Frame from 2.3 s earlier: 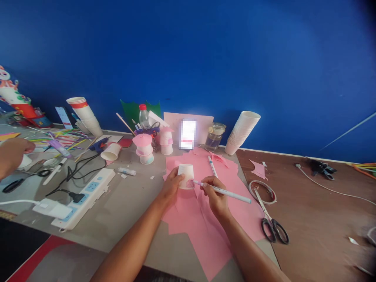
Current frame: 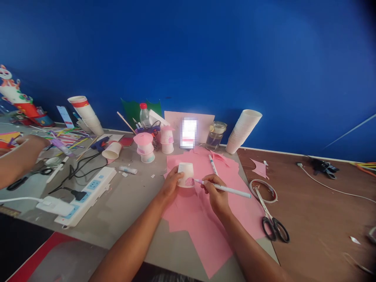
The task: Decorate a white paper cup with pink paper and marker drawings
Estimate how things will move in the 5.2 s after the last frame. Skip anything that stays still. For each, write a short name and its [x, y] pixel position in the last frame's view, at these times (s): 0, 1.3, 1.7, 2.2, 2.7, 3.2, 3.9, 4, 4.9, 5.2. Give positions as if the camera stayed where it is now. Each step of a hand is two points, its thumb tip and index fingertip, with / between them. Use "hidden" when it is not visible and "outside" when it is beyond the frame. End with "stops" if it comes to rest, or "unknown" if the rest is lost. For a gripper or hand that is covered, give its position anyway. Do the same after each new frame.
white marker with pink tip and blue end: [222, 188] [224, 188] [222, 190] [220, 191] [221, 191] [222, 190] [201, 200] [201, 200] [202, 197] [204, 199]
right hand: [205, 182]/[204, 184] [207, 181]/[205, 184] [204, 183]/[203, 186] [202, 184]/[201, 188] [203, 183]/[202, 187] [204, 183]/[202, 186] [194, 188]/[193, 177] [195, 187]/[193, 176] [199, 187]/[195, 176] [200, 187]/[200, 176]

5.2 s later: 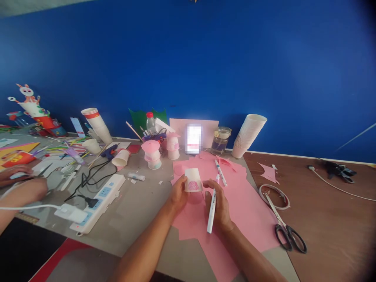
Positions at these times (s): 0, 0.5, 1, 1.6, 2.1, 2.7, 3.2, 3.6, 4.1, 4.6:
white marker with pink tip and blue end: [213, 205] [215, 204] [234, 199] [230, 199] [229, 197] [229, 194] [226, 196] [225, 197] [223, 198] [221, 199]
right hand: [208, 193]/[208, 182] [209, 191]/[207, 181] [213, 188]/[211, 192] [210, 189]/[208, 195] [209, 190]/[208, 195] [210, 188]/[209, 194] [207, 188]/[207, 195] [205, 190]/[204, 196] [203, 191]/[203, 197] [202, 192]/[201, 197]

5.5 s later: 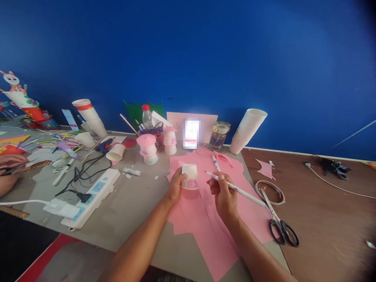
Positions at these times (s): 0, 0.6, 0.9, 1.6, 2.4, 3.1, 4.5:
white marker with pink tip and blue end: [235, 189] [208, 198] [208, 199] [206, 200] [207, 203] [227, 199] [224, 202]
right hand: [222, 175]/[214, 176] [206, 185]/[203, 177] [202, 187]/[200, 179] [202, 188]/[199, 178] [202, 190]/[198, 181] [211, 185]/[201, 185] [205, 189]/[199, 193]

